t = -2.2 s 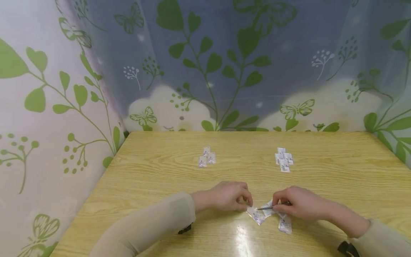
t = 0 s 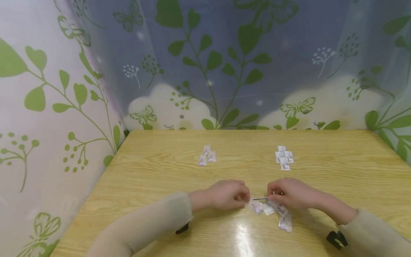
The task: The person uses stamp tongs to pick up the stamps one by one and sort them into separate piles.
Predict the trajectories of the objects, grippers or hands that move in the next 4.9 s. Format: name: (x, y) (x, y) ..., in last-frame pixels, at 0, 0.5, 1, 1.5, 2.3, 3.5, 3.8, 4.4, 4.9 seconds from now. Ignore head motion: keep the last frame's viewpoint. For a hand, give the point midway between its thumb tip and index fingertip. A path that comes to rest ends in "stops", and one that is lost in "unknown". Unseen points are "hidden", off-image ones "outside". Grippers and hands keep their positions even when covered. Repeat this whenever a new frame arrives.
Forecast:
metal stamp tongs: (265, 198) (262, 190) (262, 193) (261, 190) (230, 165) (254, 158) (273, 173) (295, 198) (293, 200)
small translucent printed packet: (256, 206) (251, 195) (248, 197) (247, 198) (217, 172) (206, 165) stops
left hand: (244, 199) (241, 195) (241, 196) (240, 195) (200, 178) (211, 179) (234, 187) (263, 202) (263, 201)
right hand: (266, 196) (261, 189) (262, 192) (261, 188) (231, 165) (251, 159) (270, 173) (294, 196) (292, 199)

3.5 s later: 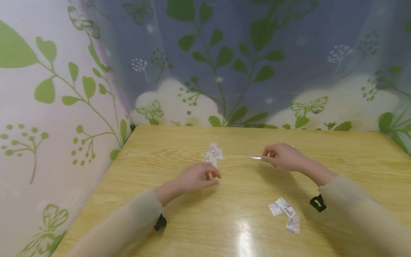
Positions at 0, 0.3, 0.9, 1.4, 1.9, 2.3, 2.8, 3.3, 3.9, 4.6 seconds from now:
metal stamp tongs: (262, 158) (282, 173) (304, 199) (302, 202) (303, 199) (303, 184) (276, 183) (271, 189) (269, 185) (303, 174)
small white printed packet: (286, 207) (286, 207) (286, 207) (286, 207) (291, 205) (286, 186) (263, 186) (254, 190) (256, 190) (287, 178)
left hand: (218, 177) (242, 186) (271, 202) (271, 201) (271, 201) (271, 200) (250, 185) (250, 185) (250, 186) (262, 196)
right hand: (259, 159) (279, 174) (303, 197) (301, 200) (304, 198) (301, 183) (275, 182) (271, 187) (269, 183) (302, 173)

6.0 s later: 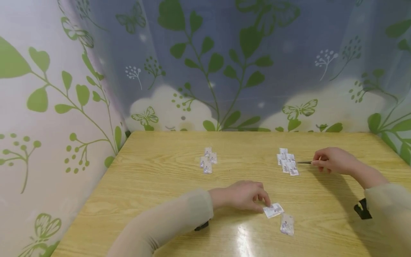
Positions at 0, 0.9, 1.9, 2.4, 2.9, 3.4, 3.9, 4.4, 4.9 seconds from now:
metal stamp tongs: (310, 162) (303, 203) (288, 204) (270, 191) (264, 195) (260, 202) (259, 198) (258, 199) (296, 184)
small white printed packet: (274, 210) (274, 210) (273, 210) (255, 195) (249, 198) (246, 202) (246, 202) (244, 202) (279, 184)
left hand: (263, 205) (264, 205) (263, 204) (244, 194) (240, 194) (241, 193) (241, 194) (241, 193) (251, 193)
right hand: (307, 164) (300, 201) (287, 201) (270, 189) (264, 193) (260, 200) (258, 195) (258, 197) (295, 182)

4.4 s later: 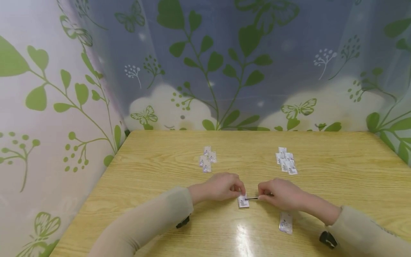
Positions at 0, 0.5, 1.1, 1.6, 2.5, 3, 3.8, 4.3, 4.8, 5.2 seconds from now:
metal stamp tongs: (257, 198) (295, 183) (318, 168) (313, 169) (318, 198) (311, 213) (303, 218) (302, 218) (293, 197) (270, 179)
small white printed packet: (243, 201) (278, 182) (302, 167) (299, 168) stops
small translucent printed packet: (286, 223) (286, 223) (286, 223) (286, 223) (286, 223) (286, 224) (287, 225) (287, 225) (276, 204) (254, 186)
left hand: (241, 192) (250, 192) (274, 210) (276, 213) (275, 213) (277, 217) (277, 218) (276, 218) (260, 193) (232, 186)
right hand: (257, 196) (294, 181) (316, 168) (311, 169) (316, 197) (311, 211) (304, 216) (303, 215) (294, 196) (271, 179)

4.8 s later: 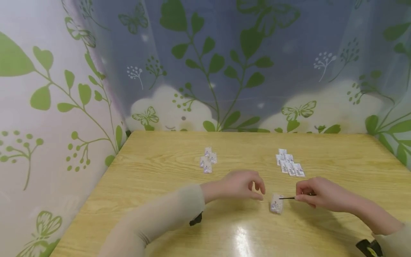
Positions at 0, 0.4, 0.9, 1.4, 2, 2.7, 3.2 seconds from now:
metal stamp tongs: (293, 198) (270, 180) (252, 168) (230, 164) (223, 161) (251, 161) (301, 169)
small translucent printed packet: (276, 204) (255, 186) (238, 174) (218, 171) (212, 168) (212, 167) hidden
left hand: (260, 194) (232, 186) (210, 179) (186, 174) (164, 175) (188, 173) (225, 177)
right hand: (294, 196) (271, 180) (253, 168) (231, 164) (224, 161) (251, 161) (297, 169)

